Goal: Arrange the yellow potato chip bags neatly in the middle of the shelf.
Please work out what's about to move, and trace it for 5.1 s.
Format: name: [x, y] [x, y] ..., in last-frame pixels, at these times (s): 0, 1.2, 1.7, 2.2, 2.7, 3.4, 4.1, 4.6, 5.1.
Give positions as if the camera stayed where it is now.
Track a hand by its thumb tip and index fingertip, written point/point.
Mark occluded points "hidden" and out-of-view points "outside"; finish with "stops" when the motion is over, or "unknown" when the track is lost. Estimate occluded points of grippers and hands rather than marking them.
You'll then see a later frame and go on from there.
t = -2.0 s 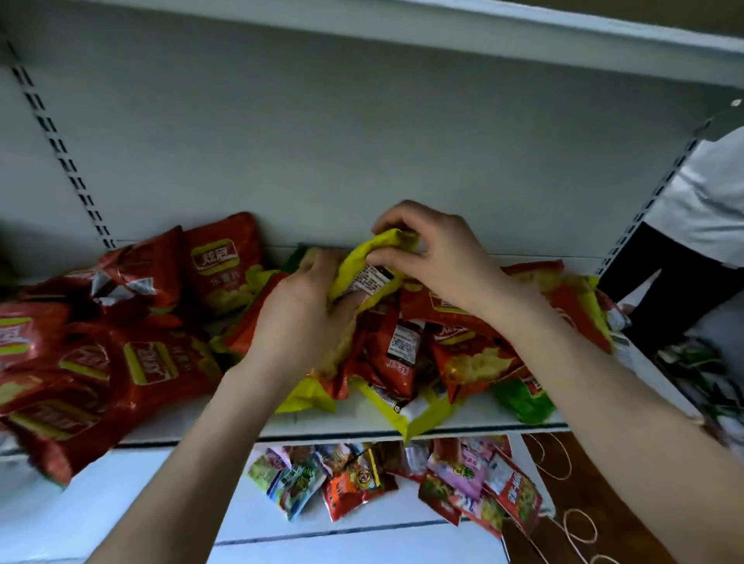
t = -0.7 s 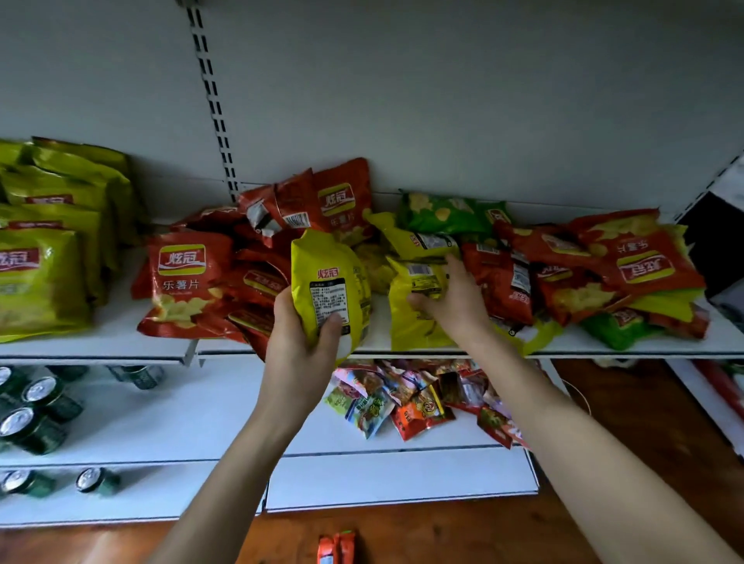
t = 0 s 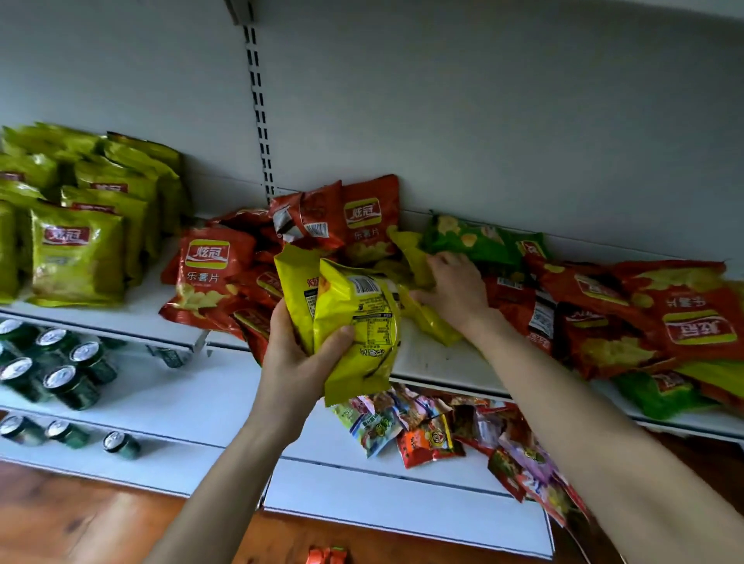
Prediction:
yellow chip bag: [299, 291] [71, 363] outside outside outside outside outside outside outside
yellow chip bag: [358, 331] [180, 354] outside outside outside outside outside outside outside
yellow chip bag: [421, 273] [307, 303] [47, 288] outside [205, 131] [186, 174] [179, 168] [161, 164] [161, 164]
red chip bag: [209, 277] [209, 277] [209, 277] [209, 277] [209, 277] [209, 277] [209, 277] [209, 277] [209, 301]
left hand: [350, 330]/[321, 289] [232, 369]/[121, 332] outside outside outside outside outside outside outside
right hand: [415, 287]/[426, 258] [332, 245]/[333, 226] [86, 238]/[105, 224] [13, 221]/[22, 170] [234, 128]/[249, 119] [214, 160]/[217, 147] [207, 206]/[201, 195] [167, 207]/[187, 204] [192, 260]/[206, 240]

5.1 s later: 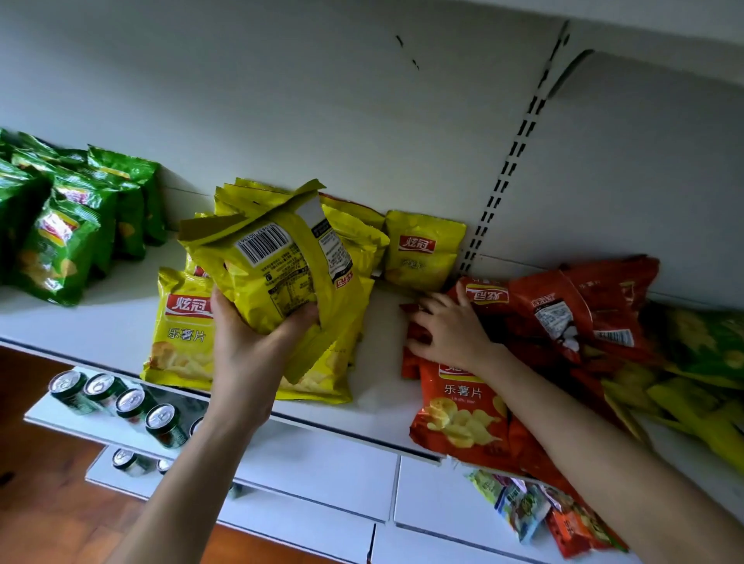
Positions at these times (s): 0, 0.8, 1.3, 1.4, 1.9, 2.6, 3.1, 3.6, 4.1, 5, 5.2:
yellow chip bag: [213, 247] [253, 257] [258, 267] [265, 265] [353, 272] [322, 255] [293, 242] [301, 257] [281, 274] [412, 276] [442, 283]
yellow chip bag: [288, 273] [339, 289] [344, 290] [347, 290] [408, 277] [432, 329] [424, 291] [406, 296] [458, 256] hidden hidden
red chip bag: [462, 407] [529, 417] [524, 411] stops
red chip bag: [486, 297] [534, 305] [535, 307] [535, 307] [535, 307] [535, 307] [535, 307] [535, 307] [535, 307] hidden hidden
left hand: [319, 313]/[257, 264] [372, 329]/[305, 281] [375, 339]/[310, 284] [377, 336]/[315, 281] [409, 306]/[332, 245] [366, 301]/[330, 254] [335, 271]/[294, 240] [352, 288]/[310, 260] [308, 302]/[270, 264] [450, 335]/[416, 259] [415, 295]/[379, 254]
right hand: [404, 340]/[405, 311] [457, 351]/[461, 329] [457, 312]/[454, 293] [464, 279]/[462, 267] [397, 243]/[401, 221] [421, 260]/[401, 233] [476, 271]/[482, 245] [466, 250]/[466, 231] [487, 263]/[493, 233] [394, 237]/[412, 201] [483, 231]/[482, 208]

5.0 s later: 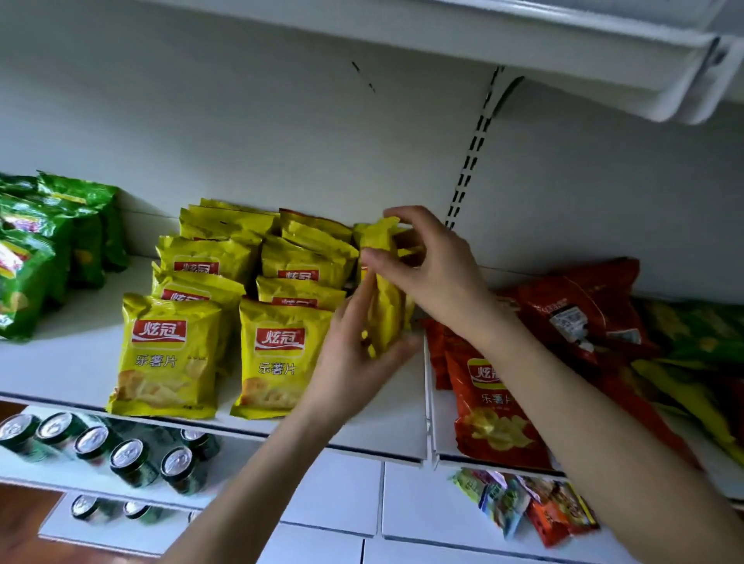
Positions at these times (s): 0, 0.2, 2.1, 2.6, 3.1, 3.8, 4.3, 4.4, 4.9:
yellow chip bag: [384, 285] [413, 290] [378, 309] stops
red chip bag: hidden hidden outside outside outside outside outside [733, 369] [601, 280]
left hand: [422, 337]/[385, 268] [387, 302]/[350, 265] outside unknown
right hand: [363, 249]/[378, 214] [445, 239]/[443, 218] outside unknown

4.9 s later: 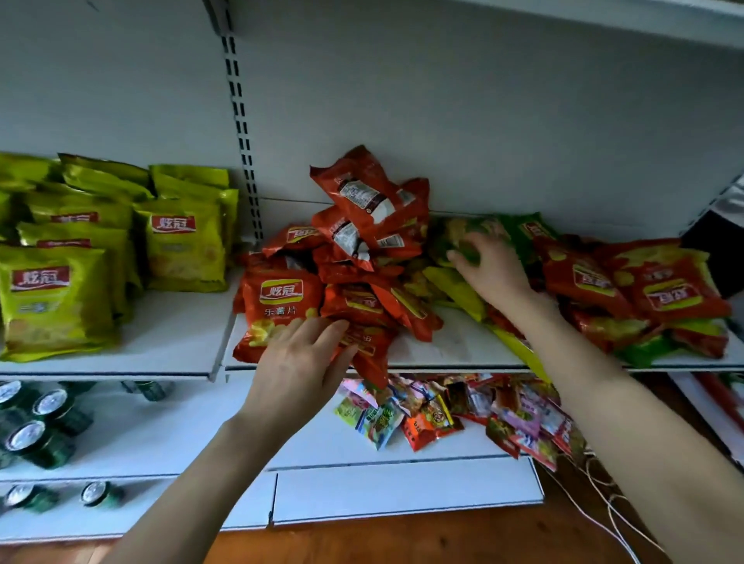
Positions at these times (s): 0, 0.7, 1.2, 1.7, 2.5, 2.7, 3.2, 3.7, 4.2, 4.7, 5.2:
yellow chip bag: [456, 291] [495, 265] [510, 324] [508, 367] [504, 362] [507, 361] [508, 322] [555, 292] [559, 302] [370, 389] [154, 448]
yellow chip bag: [523, 352] [523, 352] [523, 352] [542, 359] [532, 312] [538, 310] [552, 348] [591, 316] [574, 305] [399, 343] [241, 402]
yellow chip bag: hidden [705, 284] [705, 284] [705, 284] [705, 284] [705, 284] [705, 284] [678, 281] outside outside [430, 554]
left hand: [352, 341]/[337, 330] [450, 306]/[413, 238] [517, 345]/[479, 314] [521, 394]/[480, 364] [503, 380]/[478, 359] [500, 379]/[485, 366] [573, 366]/[512, 335] [621, 327]/[550, 300] [620, 325]/[548, 301] [440, 377]/[372, 363] [294, 469]/[196, 414]
right hand: [450, 248]/[459, 234] [552, 242]/[547, 235] [607, 370]/[606, 360] [590, 362]/[578, 352] [595, 342]/[578, 328] [602, 343]/[587, 329] [597, 380]/[582, 361] [680, 283]/[704, 277] outside [610, 345]/[623, 330] [333, 360]/[299, 348]

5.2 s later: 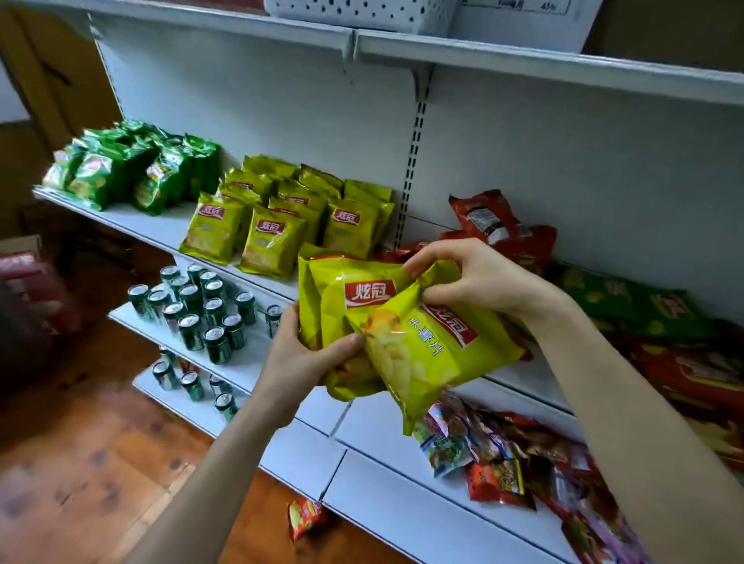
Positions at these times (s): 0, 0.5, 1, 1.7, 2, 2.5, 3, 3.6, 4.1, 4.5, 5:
yellow chip bag: [310, 297] [250, 242] [217, 223] [177, 194] [179, 188] [207, 201] [212, 220] [288, 229] [302, 235] [299, 240] [295, 233]
yellow chip bag: [355, 308] [296, 260] [280, 245] [244, 236] [250, 227] [351, 230] [335, 253] [336, 218] stops
yellow chip bag: [432, 341] [362, 254] [375, 180] [349, 242] [348, 213] stops
left hand: [373, 342]/[331, 297] [307, 272]/[271, 254] [277, 252]/[237, 238] [226, 238]/[220, 222] [235, 232]/[227, 216] [230, 231]/[223, 220] [229, 245]/[226, 235] [274, 266]/[283, 256] [279, 305]/[290, 299] [257, 281]/[271, 262] [256, 280]/[263, 265]
right hand: [419, 296]/[401, 272] [391, 205]/[407, 190] [377, 191]/[394, 182] [344, 245]/[375, 232] [337, 204]/[357, 202] [344, 245]/[374, 233] [326, 262]/[368, 253] [310, 271]/[350, 246] [324, 274]/[358, 256] [321, 280]/[353, 264] [316, 270]/[350, 256]

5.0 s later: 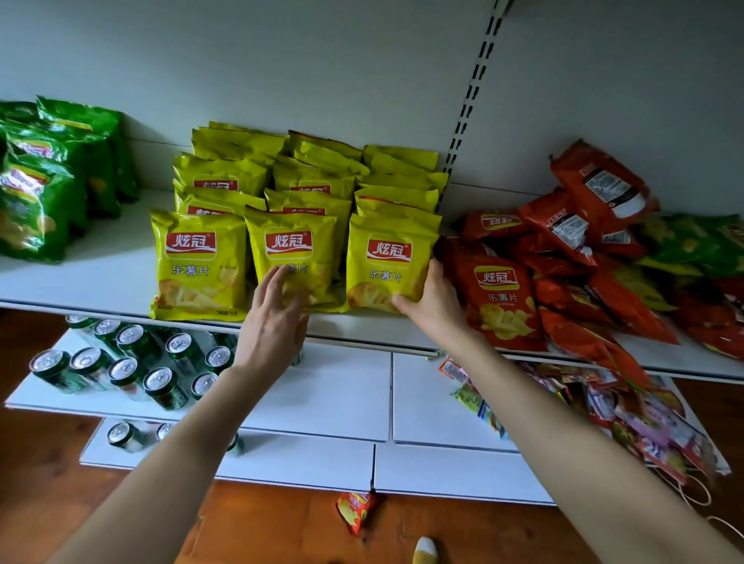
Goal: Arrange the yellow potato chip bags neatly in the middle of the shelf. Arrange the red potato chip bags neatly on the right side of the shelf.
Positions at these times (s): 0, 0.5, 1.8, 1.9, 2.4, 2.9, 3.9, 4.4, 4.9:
red chip bag: [356, 509] [356, 509] [356, 509] [356, 509] [349, 536] outside [509, 337] [519, 342] [587, 329]
red chip bag: [500, 299] [500, 299] [500, 299] [500, 299] [500, 299] [500, 299] [500, 299] [465, 271] [495, 274]
red chip bag: [496, 223] [496, 223] [496, 223] [496, 223] [496, 223] [496, 223] [496, 223] [501, 225] [525, 226]
left hand: [298, 325]/[302, 302] [307, 324]/[304, 308] outside outside unknown
right hand: [392, 293]/[423, 261] [400, 304]/[433, 270] [350, 543]/[352, 532] unknown

